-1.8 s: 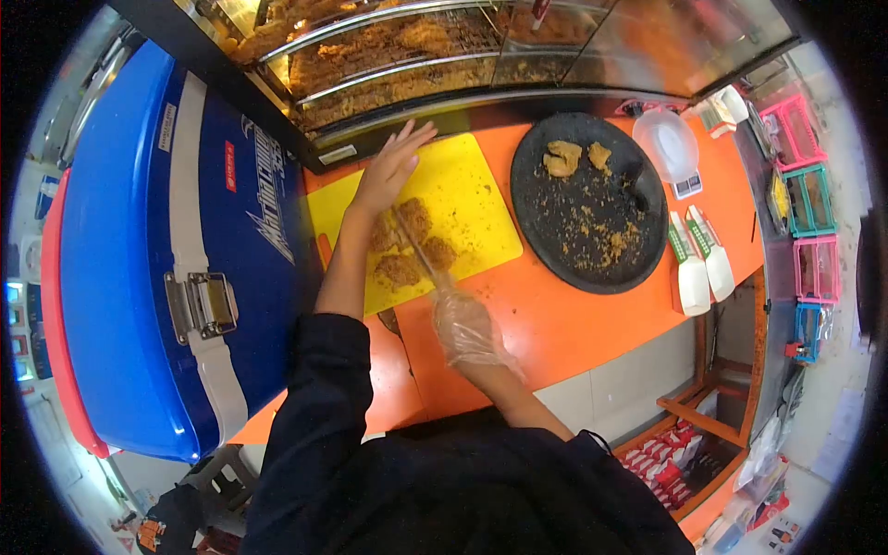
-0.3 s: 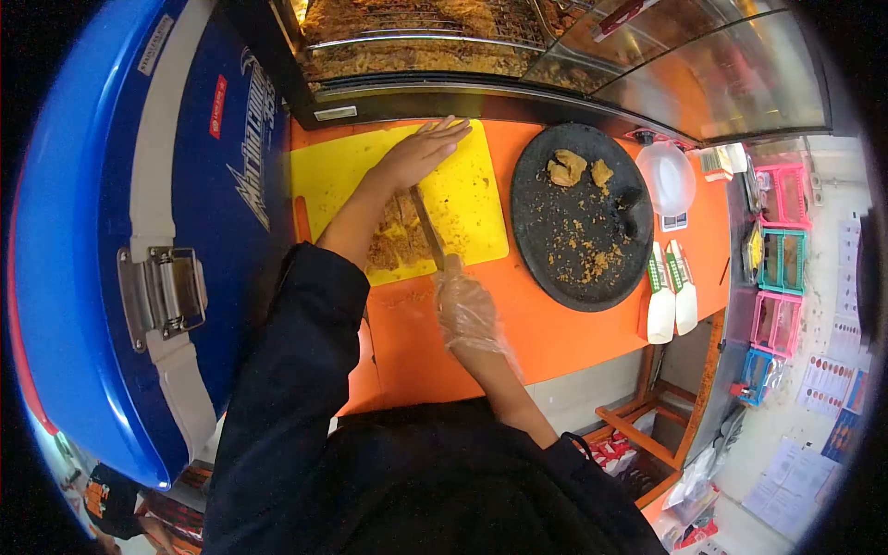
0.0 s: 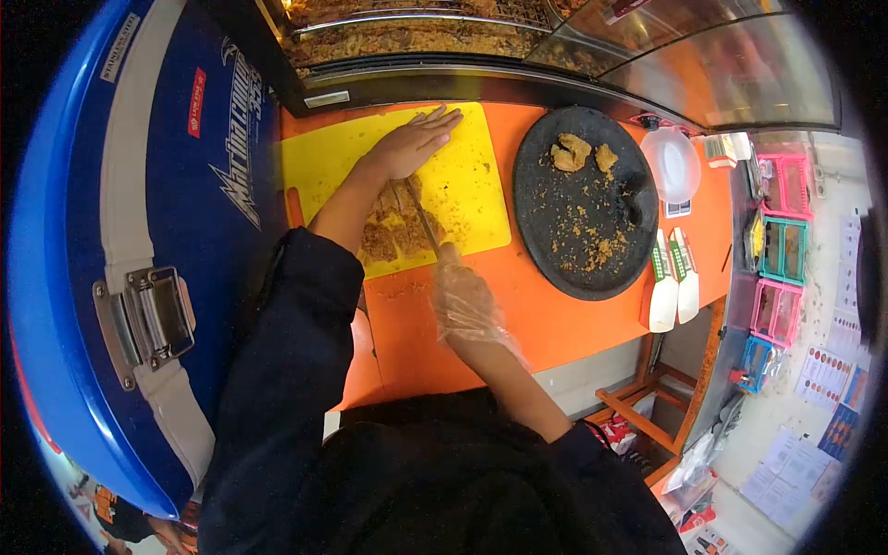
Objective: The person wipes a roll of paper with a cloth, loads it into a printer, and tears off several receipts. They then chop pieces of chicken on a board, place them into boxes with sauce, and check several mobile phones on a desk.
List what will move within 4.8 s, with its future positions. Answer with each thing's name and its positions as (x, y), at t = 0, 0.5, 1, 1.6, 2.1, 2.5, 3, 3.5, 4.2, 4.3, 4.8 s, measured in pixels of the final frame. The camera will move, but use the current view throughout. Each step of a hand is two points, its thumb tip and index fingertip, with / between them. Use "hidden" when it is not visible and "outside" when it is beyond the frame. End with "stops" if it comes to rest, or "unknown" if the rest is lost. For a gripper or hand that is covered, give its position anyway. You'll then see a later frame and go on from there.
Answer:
yellow-handled knife: (426, 225) (430, 226) (388, 246) (386, 246) (385, 231) (380, 252) (374, 241) (375, 237) (369, 234) (370, 229) (429, 227)
left hand: (448, 136)/(460, 114) (447, 127)/(460, 109) (415, 135)/(422, 103) (398, 133)/(408, 110) (390, 118)/(406, 105) (364, 124)/(381, 104) (376, 126)/(389, 109) (380, 130)/(386, 109) (374, 123)/(378, 103) (372, 121)/(379, 102) (306, 162)/(318, 130)
right hand: (437, 273)/(447, 269) (438, 266)/(447, 251) (400, 290)/(404, 285) (396, 299)/(404, 277) (399, 268)/(404, 281) (389, 296)/(395, 285) (394, 272)/(396, 288) (394, 261)/(389, 297) (386, 274)/(390, 264) (388, 269)/(392, 261) (444, 295)/(455, 264)

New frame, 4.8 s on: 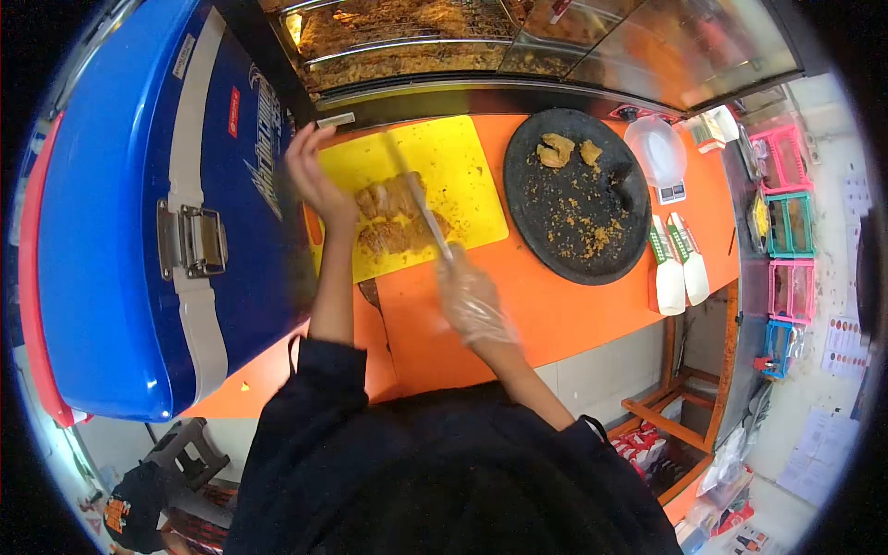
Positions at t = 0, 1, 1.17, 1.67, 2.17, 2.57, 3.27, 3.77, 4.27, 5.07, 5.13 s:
yellow-handled knife: (429, 219) (481, 226) stops
fried chicken cutlet: (402, 234) (405, 226) (425, 233) (656, 265) (762, 282) (739, 285) (666, 288) stops
fried chicken cutlet: (390, 197) (390, 197) (390, 197) (390, 197) (390, 197) (390, 197) (390, 197) (380, 200) (463, 189) (764, 255) (762, 255)
left hand: (320, 155)/(329, 134) (322, 400)/(323, 393) (339, 403)/(340, 397) (490, 351)/(487, 343) (562, 331)/(553, 314) (561, 332)/(554, 316) (458, 386)/(441, 378) (375, 441)/(359, 433) (361, 404)/(345, 391) (615, 336)/(601, 323) (624, 334)/(613, 321)
right hand: (445, 275)/(454, 248) (376, 238)/(425, 209) (397, 235)/(428, 215) (692, 249)/(670, 234) (787, 283)/(780, 254) (763, 290)/(755, 279) (662, 250)/(654, 234) (342, 217)/(363, 173) (470, 173)/(457, 163) (791, 246)/(788, 233) (790, 249)/(787, 237)

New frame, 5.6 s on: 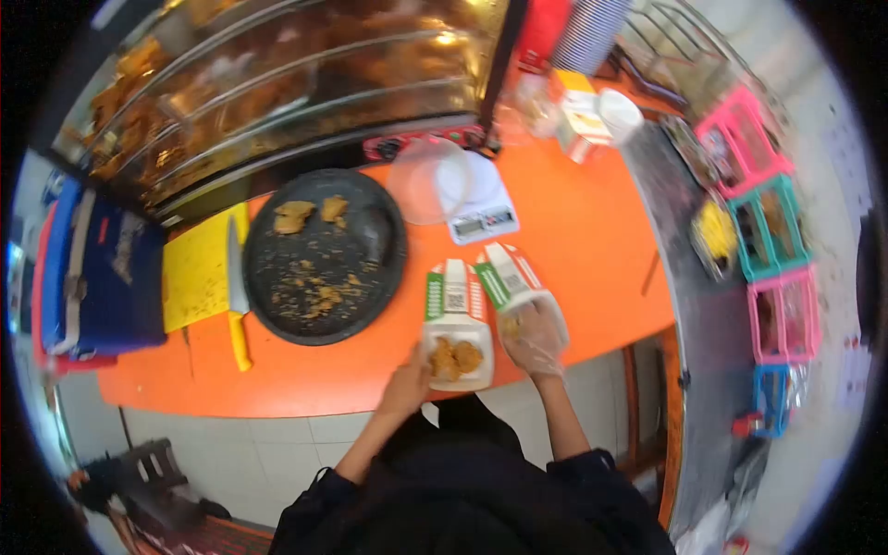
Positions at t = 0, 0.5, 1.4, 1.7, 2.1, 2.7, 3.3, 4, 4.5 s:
fried chicken cutlet: (454, 358) (454, 358) (454, 358) (454, 358) (454, 358) (454, 358) (454, 358) (469, 341) (588, 320)
fried chicken cutlet: (522, 326) (525, 325) (531, 324) (531, 324) (531, 324) (531, 324) (531, 324) (690, 383) (723, 399)
white, green and orange takeaway box: (455, 333) (465, 316) (465, 316) (465, 316) (465, 316) (465, 316) (465, 316) (473, 321) (601, 300)
white, green and orange takeaway box: (524, 301) (524, 301) (524, 301) (524, 301) (524, 301) (524, 301) (528, 301) (700, 375) (729, 395)
white paper receipt: hidden hidden hidden hidden hidden hidden (368, 389) (434, 392) (572, 357)
sliding glass display door: (308, 70) (308, 70) (196, 105) (171, 114) (153, 127) (179, 113) stops
left hand: (432, 368)/(420, 344) (262, 303)/(266, 292) unknown
right hand: (511, 323)/(522, 310) (350, 190)/(347, 173) (141, 186)/(144, 185) (124, 179)/(129, 176) (95, 186)/(101, 170) (174, 298)/(177, 293) (565, 330)/(569, 330) (702, 409)/(694, 410) (757, 401)/(756, 404)

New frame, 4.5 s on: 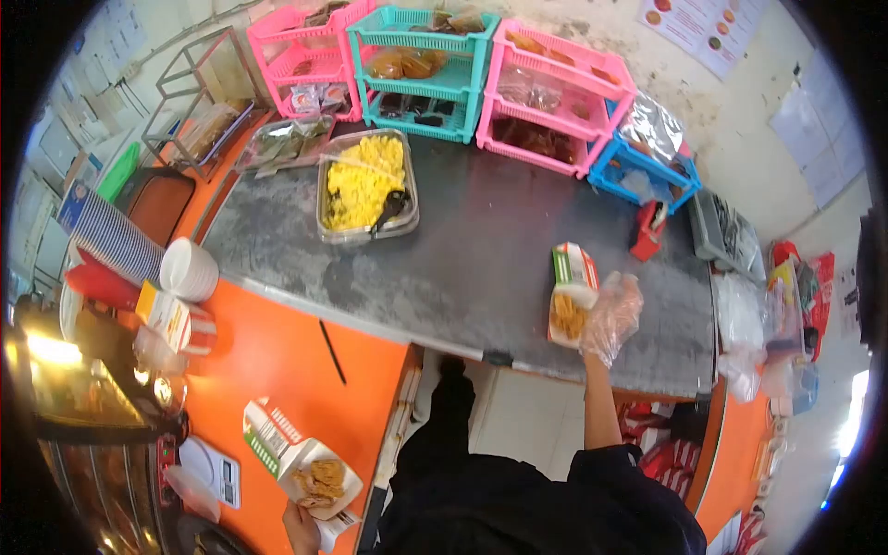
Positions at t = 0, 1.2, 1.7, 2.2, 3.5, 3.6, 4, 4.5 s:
fried chicken cutlet: (320, 481) (490, 255) stops
white, green and orange takeaway box: (305, 463) (499, 239) (499, 239) (500, 236) (501, 251) stops
white paper receipt: (333, 529) (456, 275) (445, 281) (457, 274) (466, 265) stops
dark sauce packet: hidden (498, 222) (497, 252) stops
left hand: (297, 500)/(298, 488) (453, 250)/(447, 246) (430, 257)/(422, 248) (440, 256)/(436, 254) (519, 419)/(468, 372) (418, 472)/(382, 425) unknown
right hand: (610, 280)/(616, 274) (489, 187)/(496, 190) (592, 236)/(596, 230) (520, 273)/(517, 267) (470, 329)/(454, 301) (377, 430)/(359, 401) outside outside

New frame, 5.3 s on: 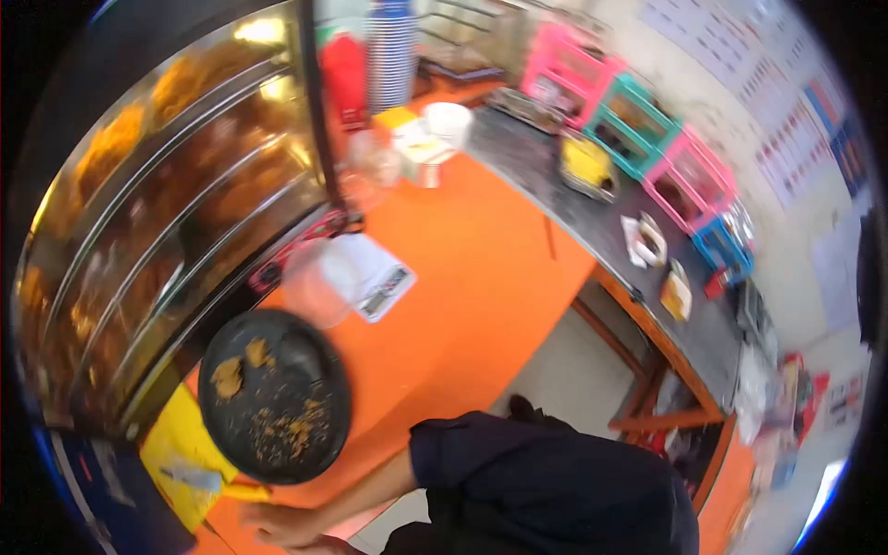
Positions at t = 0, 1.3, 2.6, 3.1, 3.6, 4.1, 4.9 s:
white, green and orange takeaway box: (677, 291) (708, 264) hidden hidden hidden hidden hidden
black pen: (551, 237) (551, 237) (696, 538) outside hidden hidden hidden
left hand: (273, 524)/(253, 515) (662, 262)/(659, 249) (698, 420)/(715, 414) outside unknown
right hand: (271, 525)/(254, 509) (707, 271)/(705, 272) (690, 547)/(690, 541) outside unknown

